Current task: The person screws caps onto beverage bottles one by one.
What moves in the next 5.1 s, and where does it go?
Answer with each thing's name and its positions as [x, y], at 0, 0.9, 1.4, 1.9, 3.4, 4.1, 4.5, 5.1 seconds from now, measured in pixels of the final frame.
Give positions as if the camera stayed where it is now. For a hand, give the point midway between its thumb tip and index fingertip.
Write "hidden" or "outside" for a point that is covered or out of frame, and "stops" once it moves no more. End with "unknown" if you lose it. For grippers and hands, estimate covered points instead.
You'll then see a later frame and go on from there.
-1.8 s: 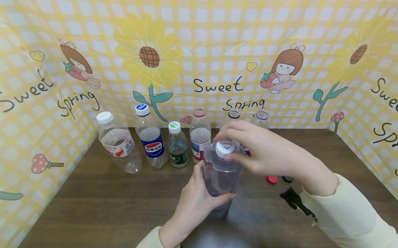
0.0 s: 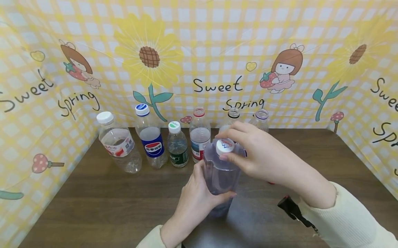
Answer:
large translucent gray bottle: [221, 177] [221, 177] [221, 177] [221, 176] [152, 168] [105, 170] [86, 166] [76, 162]
white cap with red and blue logo: [225, 145] [226, 145] [226, 145] [225, 145] [139, 136] [77, 137] [54, 134] [45, 130]
left hand: [213, 176] [213, 175] [213, 175] [213, 175] [145, 168] [98, 168] [83, 162] [69, 156]
right hand: [213, 148] [214, 149] [214, 148] [236, 138] [301, 187] [297, 191] [295, 192] [296, 195]

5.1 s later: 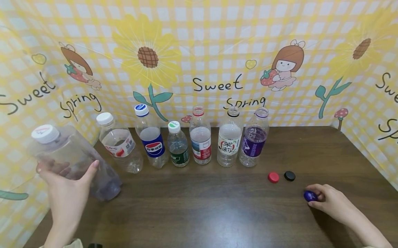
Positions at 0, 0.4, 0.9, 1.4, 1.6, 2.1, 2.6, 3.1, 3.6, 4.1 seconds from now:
large translucent gray bottle: [76, 163] [75, 158] [79, 152] stops
white cap with red and blue logo: [45, 132] [46, 127] [54, 121] [56, 118] stops
purple bottle cap: [310, 196] [311, 196] [311, 196] [311, 196] [311, 196] [310, 196] [318, 192] [318, 183] [299, 187] [289, 191]
left hand: [71, 157] [70, 153] [73, 147] [73, 145] [69, 145] [43, 149] [96, 155] [180, 151] [233, 141] [253, 126]
right hand: [298, 194] [299, 194] [299, 195] [301, 194] [300, 194] [300, 194] [306, 190] [307, 183] [288, 188] [278, 192]

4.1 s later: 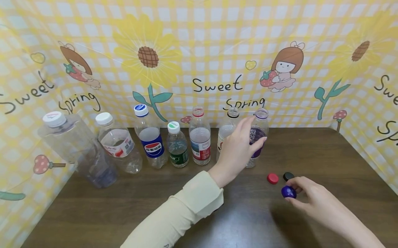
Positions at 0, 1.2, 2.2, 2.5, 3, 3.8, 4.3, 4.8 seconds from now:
purple bottle cap: [289, 192] [290, 183] [297, 171] [294, 169] [285, 163] [252, 142] [233, 146] [223, 154]
clear bottle with purple label: [256, 140] [259, 140] [248, 156] [240, 162] [222, 173] [216, 184] [215, 188] [216, 189]
left hand: [253, 127] [253, 126] [243, 141] [236, 146] [217, 158] [209, 169] [210, 174] [212, 177]
right hand: [277, 193] [279, 184] [285, 171] [282, 170] [274, 164] [239, 145] [223, 148] [214, 157]

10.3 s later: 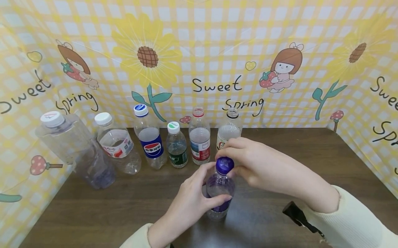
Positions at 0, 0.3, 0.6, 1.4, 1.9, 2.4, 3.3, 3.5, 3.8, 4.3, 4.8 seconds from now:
purple bottle cap: [225, 165] [223, 164] [223, 165] [224, 166] [224, 165] [226, 167] [225, 167] [225, 166] [224, 166] [213, 159] [167, 142]
clear bottle with purple label: [220, 192] [220, 192] [220, 191] [221, 192] [220, 192] [221, 193] [221, 193] [221, 193] [221, 193] [212, 187] [175, 172]
left hand: [218, 178] [217, 178] [218, 178] [218, 179] [218, 180] [219, 181] [218, 181] [218, 181] [217, 180] [206, 173] [167, 158]
right hand: [216, 167] [215, 167] [212, 166] [214, 168] [214, 169] [216, 171] [215, 170] [215, 170] [215, 169] [223, 157] [252, 155]

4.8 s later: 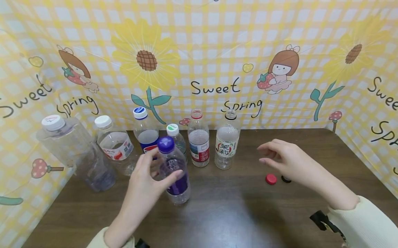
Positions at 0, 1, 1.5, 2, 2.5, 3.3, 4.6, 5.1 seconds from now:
purple bottle cap: [165, 144] [124, 136] [121, 134] stops
clear bottle with purple label: [174, 174] [138, 163] [136, 162] stops
red bottle cap: [271, 179] [270, 179] [271, 179] [270, 178] [271, 180] [277, 179] [275, 171] [272, 172]
left hand: [166, 160] [125, 149] [121, 148] [121, 149] [120, 149] [151, 150] [192, 124] [193, 126]
right hand: [250, 156] [264, 178] [262, 179] [260, 180] [260, 180] [267, 178] [264, 172] [261, 173]

